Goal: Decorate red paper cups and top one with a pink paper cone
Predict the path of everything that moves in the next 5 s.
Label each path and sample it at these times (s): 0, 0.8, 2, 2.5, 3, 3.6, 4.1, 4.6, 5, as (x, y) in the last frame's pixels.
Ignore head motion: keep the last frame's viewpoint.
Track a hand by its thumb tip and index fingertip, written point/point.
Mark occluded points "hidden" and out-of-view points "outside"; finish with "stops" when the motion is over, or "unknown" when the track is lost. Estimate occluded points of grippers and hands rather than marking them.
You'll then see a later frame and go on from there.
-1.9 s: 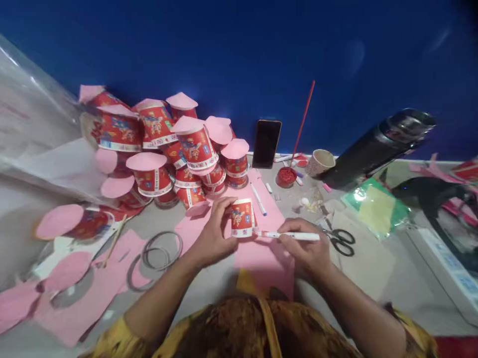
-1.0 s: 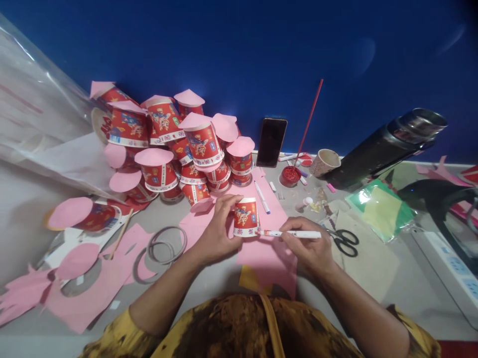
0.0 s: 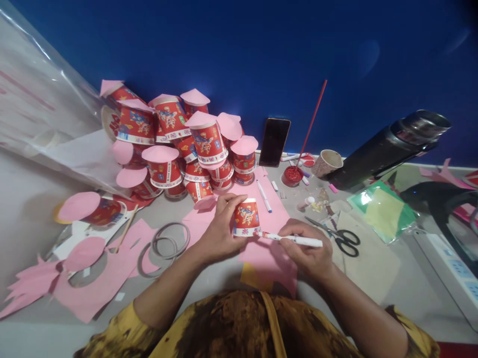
red patterned paper cup: (247, 217) (247, 219) (247, 225) (248, 222) (243, 209) stops
white marker with red tip: (291, 239) (288, 240) (285, 244) (298, 233) (307, 223) (309, 225) (305, 227) (304, 227) (307, 222)
left hand: (253, 235)/(248, 198) (255, 238)/(250, 200) (251, 237)/(251, 203) (257, 239)/(246, 196) (256, 235)/(231, 193) stops
right hand: (283, 236)/(280, 240) (282, 236)/(279, 242) (277, 243)/(274, 247) (292, 230)/(290, 231) (301, 220)/(298, 220) (301, 222)/(300, 223) (296, 226)/(294, 226) (294, 224)/(293, 227) (304, 220)/(296, 220)

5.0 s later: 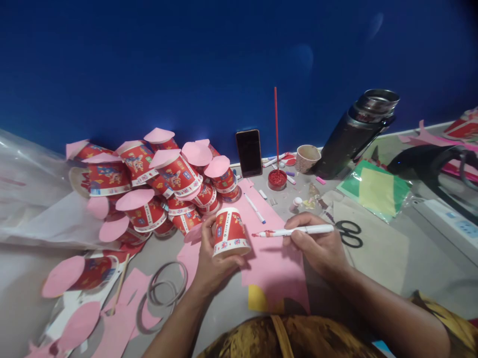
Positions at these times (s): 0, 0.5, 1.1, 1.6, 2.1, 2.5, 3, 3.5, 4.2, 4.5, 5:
red patterned paper cup: (230, 233) (242, 235) (259, 238) (248, 217) stops
white marker with red tip: (294, 232) (279, 218) (273, 221) (322, 198) (306, 220) (302, 223) (305, 213) (302, 222) (296, 224) stops
right hand: (289, 230)/(284, 231) (266, 271)/(268, 208) (263, 267)/(261, 210) (299, 222)/(298, 187) (300, 214)/(294, 218) (290, 225)/(290, 224) (299, 209)/(296, 213) (292, 220)/(289, 221) (284, 227)/(284, 227) stops

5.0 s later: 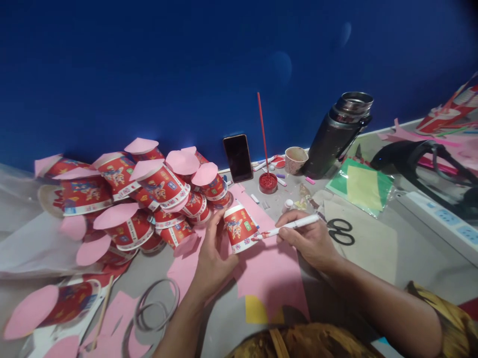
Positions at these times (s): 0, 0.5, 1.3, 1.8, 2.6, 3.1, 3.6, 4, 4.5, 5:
white marker with red tip: (287, 228) (288, 227) (287, 227) (290, 224) (289, 238) stops
right hand: (276, 230)/(277, 232) (278, 229)/(278, 231) (279, 229)/(278, 231) (281, 227)/(281, 230) (275, 242)/(275, 243) (276, 240)/(275, 241) (277, 240)/(277, 242) stops

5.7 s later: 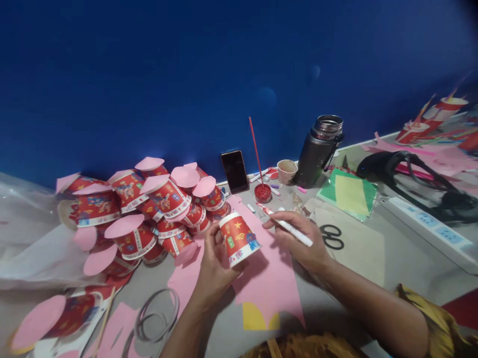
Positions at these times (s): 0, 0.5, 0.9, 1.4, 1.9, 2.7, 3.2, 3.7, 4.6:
red patterned paper cup: (239, 239) (252, 246) (237, 233) stops
white marker with red tip: (287, 227) (268, 227) (276, 226) (284, 241) (288, 240) (324, 195) (283, 241) stops
left hand: (248, 256)/(223, 224) (253, 281)/(238, 223) (241, 253)/(225, 217) (232, 250)/(221, 217) (233, 249)/(222, 217) (232, 250)/(220, 217) (238, 250)/(222, 217) (230, 257)/(223, 219) (236, 252)/(224, 217)
right hand: (274, 234)/(269, 217) (262, 288)/(254, 219) (266, 265)/(260, 219) (271, 244)/(268, 244) (273, 240)/(275, 244) (321, 187)/(317, 197) (270, 243)/(270, 244) stops

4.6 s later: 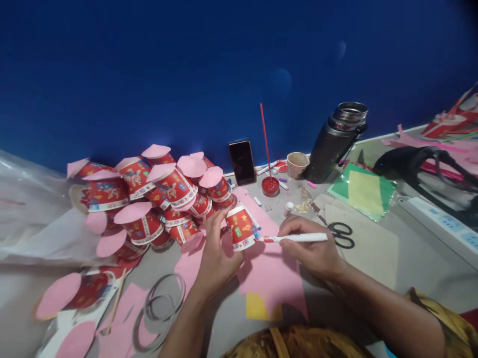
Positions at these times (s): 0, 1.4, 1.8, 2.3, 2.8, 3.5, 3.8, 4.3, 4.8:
red patterned paper cup: (242, 228) (244, 229) (244, 229) (246, 231) (246, 231) (241, 232) (240, 232) (249, 240) (261, 244)
white marker with red tip: (292, 238) (293, 238) (294, 239) (292, 241) (293, 239) (299, 234) (297, 226) (282, 230) (281, 225)
left hand: (242, 245)/(231, 210) (242, 249)/(233, 211) (239, 249)/(232, 212) (241, 251)/(236, 213) (242, 251)/(237, 212) (238, 253)/(232, 213) (238, 251)/(230, 213) (250, 257)/(237, 216) (259, 279)/(237, 218)
right hand: (279, 238)/(281, 240) (281, 239)/(282, 243) (283, 240)/(283, 244) (280, 240)/(281, 244) (282, 239)/(283, 244) (286, 232)/(288, 237) (285, 228)/(283, 226) (269, 275)/(265, 220) (277, 286)/(267, 216)

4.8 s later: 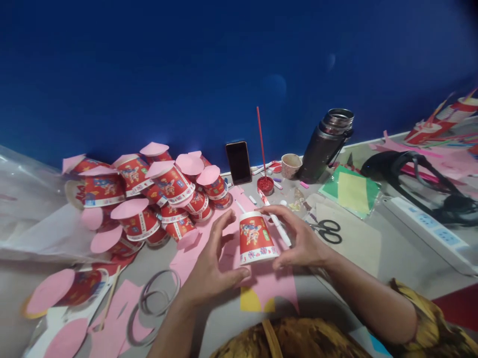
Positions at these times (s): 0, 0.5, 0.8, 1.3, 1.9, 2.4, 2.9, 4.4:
red patterned paper cup: (255, 238) (252, 241) (252, 245) (236, 233) (236, 232) (236, 234) (238, 234) (238, 238)
white marker with red tip: (275, 220) (271, 225) (269, 225) (296, 232) (291, 239) (289, 238) (289, 239) (288, 249)
left hand: (253, 270)/(234, 213) (246, 267)/(239, 223) (246, 270)/(240, 222) (234, 253)/(220, 217) (233, 253)/(219, 216) (234, 253)/(220, 216) (235, 253)/(222, 217) (235, 257)/(229, 221)
right hand: (270, 276)/(261, 211) (267, 281)/(257, 214) (262, 280)/(253, 218) (281, 237)/(275, 230) (273, 243)/(274, 243) (272, 243)/(273, 244) (272, 245)/(273, 245) (270, 251)/(270, 255)

